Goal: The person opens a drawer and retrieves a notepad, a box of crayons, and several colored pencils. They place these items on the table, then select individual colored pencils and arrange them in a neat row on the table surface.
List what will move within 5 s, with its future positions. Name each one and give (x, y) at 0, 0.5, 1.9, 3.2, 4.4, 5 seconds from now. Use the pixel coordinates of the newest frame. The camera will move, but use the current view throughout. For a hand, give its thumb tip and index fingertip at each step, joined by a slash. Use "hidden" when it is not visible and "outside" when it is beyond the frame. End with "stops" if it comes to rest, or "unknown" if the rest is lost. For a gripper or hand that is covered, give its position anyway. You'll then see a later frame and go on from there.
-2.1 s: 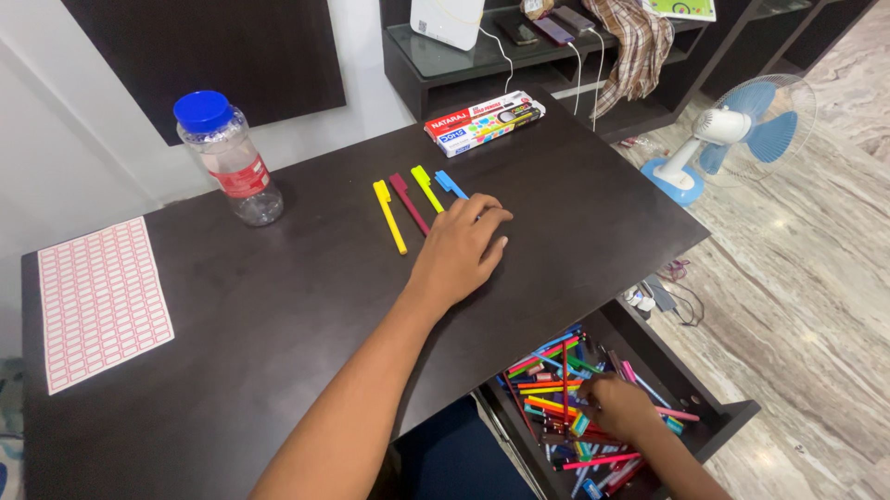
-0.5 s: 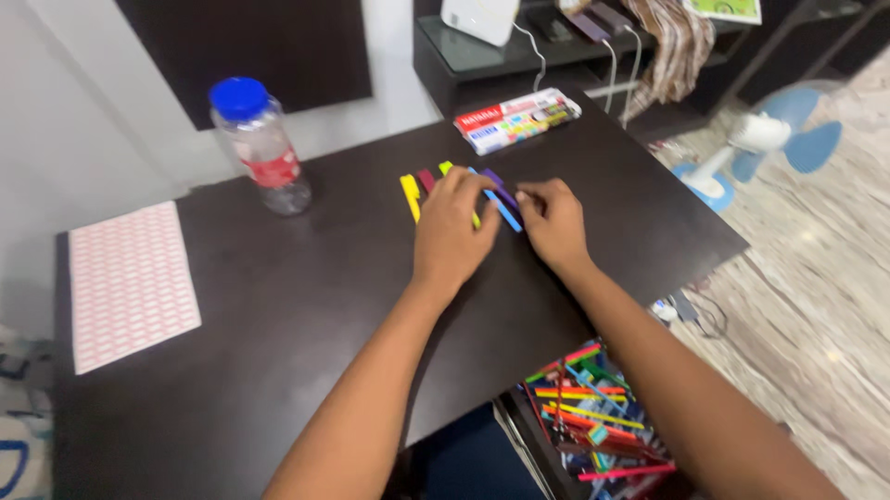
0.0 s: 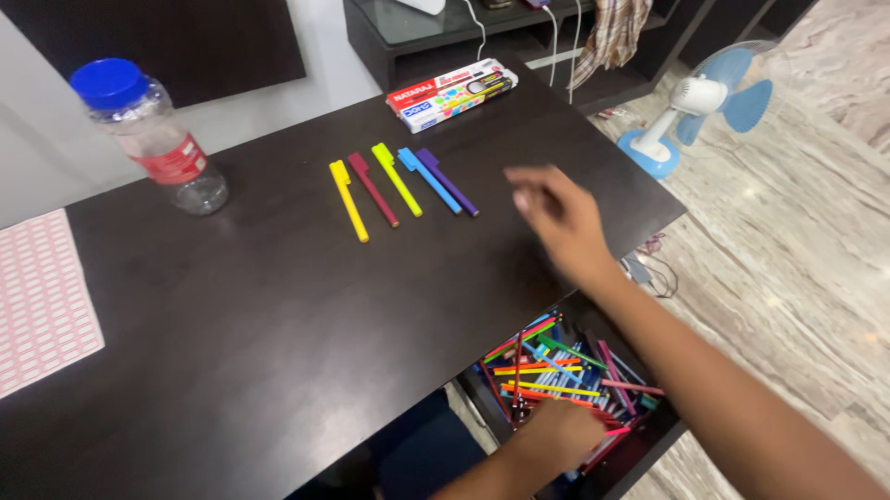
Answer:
brown marker pen: hidden hidden hidden (486, 155) (462, 174) (465, 175)
pile of colored pencils: (553, 378) (573, 387) (566, 387) (565, 381) (554, 400) (554, 400)
left hand: (584, 450)/(581, 444) (543, 375)/(551, 372) (529, 404)/(536, 392) (562, 409)/(556, 396) (319, 204)/(301, 200) (314, 203)/(297, 188)
right hand: (517, 199)/(510, 178) (609, 396)/(602, 376) (603, 376)/(602, 362) (495, 186)/(497, 162) (487, 183)/(487, 177) (485, 234)/(486, 223)

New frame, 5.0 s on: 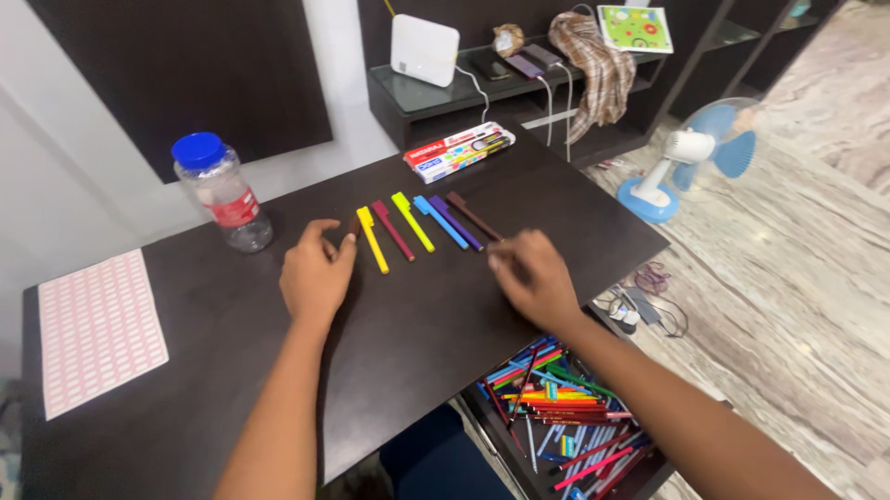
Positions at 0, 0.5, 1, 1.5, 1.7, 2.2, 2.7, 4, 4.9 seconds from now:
pink marker pen: (612, 379) (612, 379) (612, 379) (612, 379) (609, 387) (650, 282) (438, 234) (448, 246) (448, 246)
right hand: (496, 262)/(496, 252) (608, 479)/(608, 451) (592, 411)/(596, 402) (619, 415)/(627, 400) (620, 413)/(625, 403) (645, 298)/(647, 287) (450, 255)/(454, 249) (607, 402)/(597, 395) (561, 404)/(559, 398)

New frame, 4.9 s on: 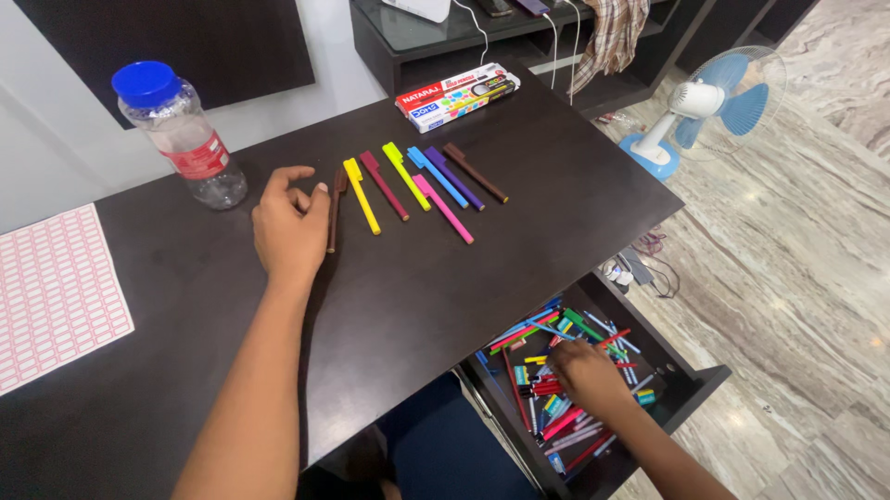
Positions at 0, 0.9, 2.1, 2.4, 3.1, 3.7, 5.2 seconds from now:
blue marker pen: hidden (519, 361) (391, 185) (408, 202) stops
pile of colored pencils: (567, 389) (528, 390) (528, 390) (528, 390) (588, 371) (574, 380) (572, 386)
right hand: (555, 372)/(553, 366) (516, 357)/(527, 360) (403, 209)/(395, 193) (445, 258)/(445, 238) (518, 406)/(520, 362) (588, 395)/(591, 328) (613, 346)/(610, 340)

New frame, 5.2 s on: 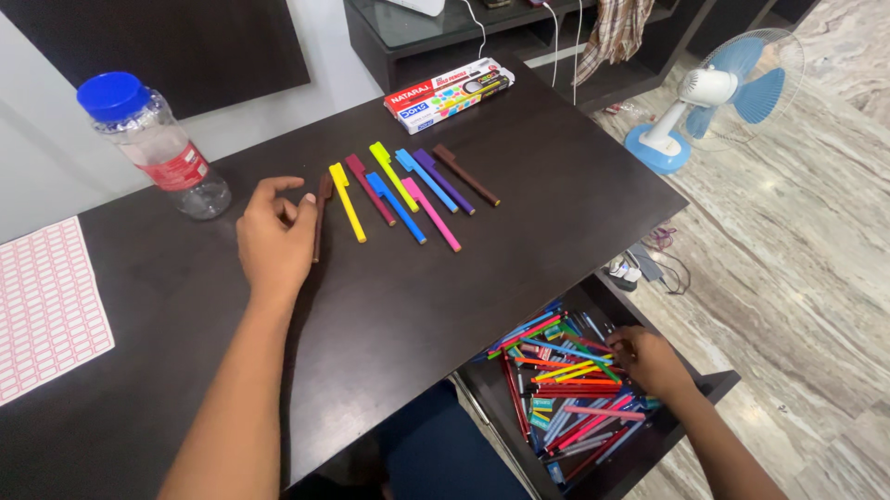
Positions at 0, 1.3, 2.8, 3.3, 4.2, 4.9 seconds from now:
brown marker pen: (320, 217) (320, 217) (334, 230) (294, 181) (296, 150) (291, 155)
green marker pen: hidden hidden (295, 175) (330, 167) (344, 163) (347, 165)
left hand: (309, 198)/(298, 187) (303, 199)/(293, 188) (254, 169)/(250, 156) (252, 160)/(275, 156) (269, 163)/(263, 149) (271, 167)/(269, 152)
right hand: (616, 349)/(612, 343) (626, 381)/(632, 351) (310, 211)/(309, 195) (289, 171)/(288, 149) (300, 164)/(304, 144) (301, 169)/(301, 155)

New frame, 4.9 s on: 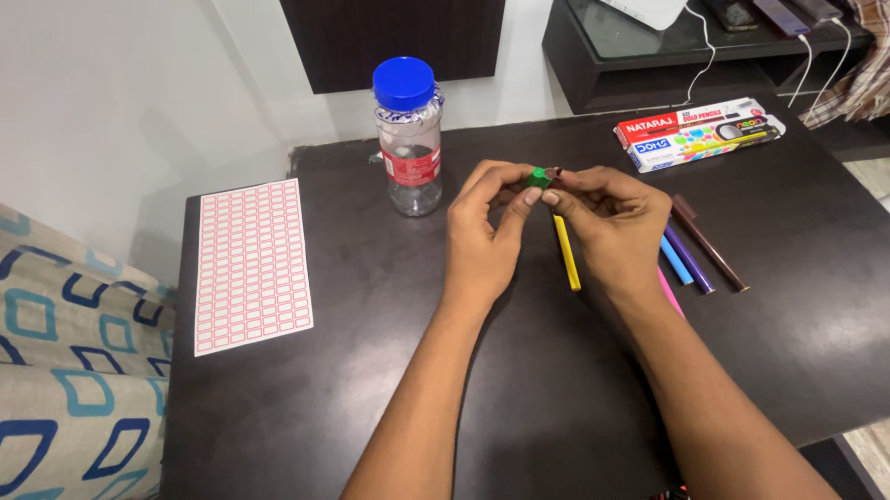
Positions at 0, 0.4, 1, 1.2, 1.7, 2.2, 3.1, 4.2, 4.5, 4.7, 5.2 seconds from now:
brown marker pen: (552, 178) (525, 167) (508, 161) (511, 164) (526, 168) (529, 167) (535, 176) (540, 176) stops
green marker pen: (537, 179) (510, 169) (491, 182) (493, 186) (501, 189) (508, 191) (513, 193) stops
yellow marker pen: (565, 246) (564, 239) (554, 213) (558, 191) (556, 187) (549, 185) (552, 174) stops
maroon marker pen: (586, 214) (586, 214) (586, 214) (586, 214) (586, 214) (586, 214) (586, 214) (586, 214) (573, 208) (559, 214) (585, 190)
left hand: (534, 189)/(537, 172) (512, 174)/(505, 159) (515, 171)/(502, 157) (516, 174)/(504, 161) (528, 176)/(517, 167) (534, 177)/(529, 160) (541, 184)/(535, 173) (546, 188)/(539, 172) (550, 189)/(541, 170) (544, 193)/(538, 168) (546, 192)/(529, 154)
right hand: (550, 194)/(557, 178) (545, 215)/(565, 187) (549, 191)/(550, 170) (554, 181)/(552, 163) (553, 178)/(558, 160) (555, 179)/(554, 156) (556, 191)/(557, 168) (604, 205)/(614, 193) (569, 225)/(587, 208) (558, 224)/(569, 210) (575, 184)/(572, 156)

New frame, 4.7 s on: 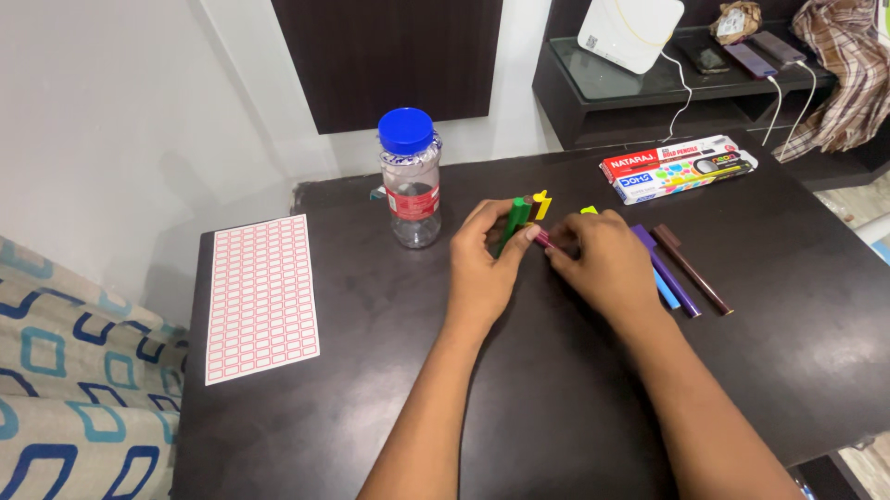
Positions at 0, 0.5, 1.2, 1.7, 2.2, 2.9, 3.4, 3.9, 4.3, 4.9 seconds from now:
brown marker pen: (531, 207) (530, 208) (525, 208) (526, 210) (530, 213) (531, 214) (521, 210) (517, 204) (513, 202) (520, 215)
blue marker pen: (613, 300) (613, 300) (613, 300) (613, 300) (613, 300) (613, 300) (613, 300) (603, 283) (572, 230) (545, 229)
maroon marker pen: (551, 246) (573, 223) (572, 231) (565, 206) (553, 209) (556, 212) (543, 209) (534, 206) (534, 202) (542, 211)
right hand: (551, 255)/(561, 241) (565, 218)/(561, 192) (575, 200)/(572, 193) (562, 212)/(565, 178) (559, 215)/(559, 188) (555, 225)/(557, 200) (602, 208)/(619, 201) (572, 261)/(590, 253) (592, 193)/(581, 186) (563, 216)/(562, 192)

